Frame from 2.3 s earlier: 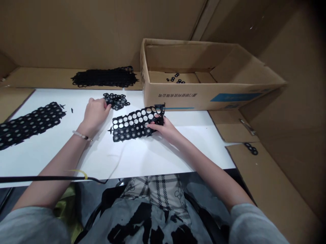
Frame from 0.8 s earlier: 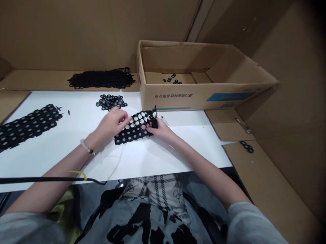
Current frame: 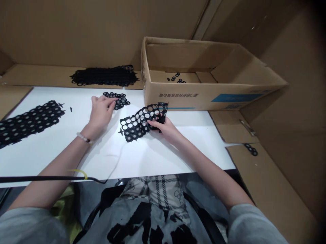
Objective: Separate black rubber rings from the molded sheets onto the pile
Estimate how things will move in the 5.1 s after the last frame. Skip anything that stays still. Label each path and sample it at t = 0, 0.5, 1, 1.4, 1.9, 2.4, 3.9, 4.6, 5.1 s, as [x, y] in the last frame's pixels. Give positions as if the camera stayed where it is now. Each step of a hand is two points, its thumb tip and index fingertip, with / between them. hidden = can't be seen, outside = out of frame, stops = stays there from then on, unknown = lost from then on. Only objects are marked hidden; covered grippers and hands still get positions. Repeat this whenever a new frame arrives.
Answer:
black perforated rubber sheet: [143, 122] [147, 121] [146, 123] [147, 122] [146, 125] [148, 126] [149, 119] [150, 119] [158, 114]
left hand: [115, 102]/[118, 103] [143, 130]/[135, 130] [127, 115]/[124, 121] [121, 107]/[124, 103] [145, 137]/[139, 134] [146, 133]/[139, 135] [148, 133]/[138, 134] [147, 132]/[138, 135] [122, 108]/[124, 115]
right hand: [148, 122]/[154, 121] [146, 128]/[152, 119] [149, 128]/[153, 118] [150, 127]/[155, 117] [150, 127]/[148, 120] [145, 134]/[148, 122] [143, 127]/[152, 117] [145, 128]/[153, 117] [152, 121]/[162, 112]

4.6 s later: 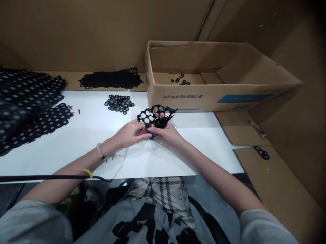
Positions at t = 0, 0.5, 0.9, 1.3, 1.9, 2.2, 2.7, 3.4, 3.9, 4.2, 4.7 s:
black perforated rubber sheet: [154, 120] [161, 115] [158, 115] [156, 119] [156, 121] [154, 123] [153, 122] [154, 123] [161, 119] [162, 117] [154, 117]
left hand: [151, 133]/[142, 136] [127, 110]/[128, 116] [130, 113]/[132, 108] [148, 127]/[144, 128] [142, 129]/[136, 130] [148, 131]/[142, 132] [143, 131]/[141, 134] [144, 131]/[140, 135] [116, 104]/[120, 102] [135, 119]/[138, 110] [141, 118]/[139, 121]
right hand: [149, 129]/[157, 118] [156, 123]/[166, 114] [156, 122]/[165, 114] [153, 125]/[157, 115] [151, 127]/[157, 118] [148, 131]/[154, 120] [150, 130]/[153, 118] [150, 133]/[152, 120] [156, 126]/[162, 117] [156, 123]/[164, 117] [166, 116]/[171, 114]

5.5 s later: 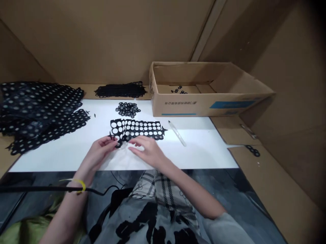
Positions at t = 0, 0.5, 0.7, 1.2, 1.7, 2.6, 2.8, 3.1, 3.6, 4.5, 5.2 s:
black perforated rubber sheet: [137, 130] [143, 132] [144, 132] [131, 132] [133, 130] [137, 130] [137, 132] [133, 130] [132, 130] [132, 131] [130, 129]
left hand: [120, 143]/[116, 142] [129, 148]/[126, 150] [129, 149]/[127, 154] [115, 141]/[114, 144] [117, 135]/[117, 141] [119, 136]/[117, 142] [119, 136]/[118, 143] [118, 136]/[118, 141] [119, 140]/[117, 145] [122, 139]/[116, 136] [123, 138]/[116, 140]
right hand: [131, 148]/[129, 144] [128, 152]/[127, 150] [128, 154]/[129, 152] [136, 135]/[135, 133] [123, 132]/[121, 133] [125, 128]/[126, 129] [133, 117]/[133, 114] [123, 138]/[123, 137] [121, 147]/[121, 145] [121, 142]/[121, 141] [123, 143]/[125, 143]

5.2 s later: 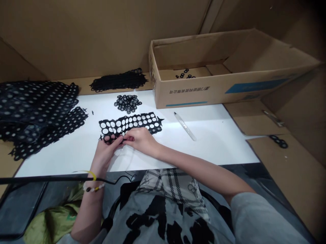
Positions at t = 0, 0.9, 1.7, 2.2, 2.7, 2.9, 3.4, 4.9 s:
black perforated rubber sheet: [130, 126] [133, 127] [128, 134] [130, 131] [127, 130] [129, 131] [129, 129] [123, 140]
left hand: [123, 137]/[117, 138] [124, 144]/[121, 144] [123, 144]/[119, 143] [121, 143]/[116, 149] [119, 141]/[114, 144] [124, 143]/[117, 147] [122, 144]/[119, 146] [117, 144]/[115, 144]
right hand: [124, 142]/[126, 142] [125, 145]/[126, 146] [135, 119]/[134, 116] [122, 148]/[123, 144] [120, 149]/[123, 144] [121, 150]/[124, 145] [122, 147]/[125, 146] [122, 127]/[117, 119]

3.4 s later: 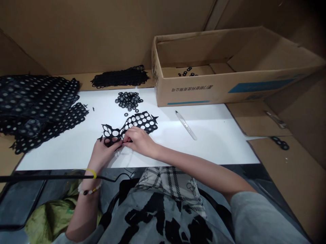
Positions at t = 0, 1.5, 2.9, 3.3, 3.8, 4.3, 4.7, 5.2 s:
black perforated rubber sheet: [129, 127] [123, 137] [157, 120] [156, 117] stops
left hand: [122, 141]/[119, 143] [117, 141]/[116, 140] [151, 122]/[143, 126] [135, 103]/[132, 114] [153, 122]/[146, 127] [142, 109]/[138, 117] [153, 123]/[145, 127] [125, 100]/[127, 99]
right hand: [122, 144]/[125, 143] [123, 124]/[118, 116] [152, 127]/[152, 122] [156, 128]/[156, 121] [151, 123]/[152, 123] [154, 124]/[152, 116] [152, 126]/[155, 114] [154, 123]/[157, 113]

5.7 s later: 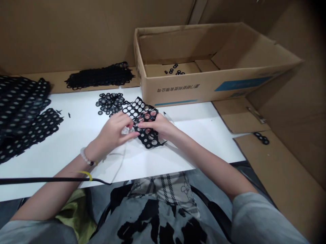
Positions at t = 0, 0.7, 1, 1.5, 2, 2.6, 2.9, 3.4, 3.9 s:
left hand: [135, 128]/[129, 128] [108, 104]/[111, 107] [126, 120]/[124, 120] [114, 106]/[113, 117] [137, 132]/[127, 134] [114, 109]/[112, 117] [106, 105]/[109, 101] [136, 131]/[129, 133] [136, 133]/[132, 136]
right hand: [135, 126]/[140, 120] [139, 129]/[140, 117] [136, 129]/[136, 120] [139, 131]/[139, 117] [138, 131]/[136, 117] [139, 134]/[136, 120] [137, 132]/[135, 119] [137, 133]/[136, 113] [135, 134]/[134, 116]

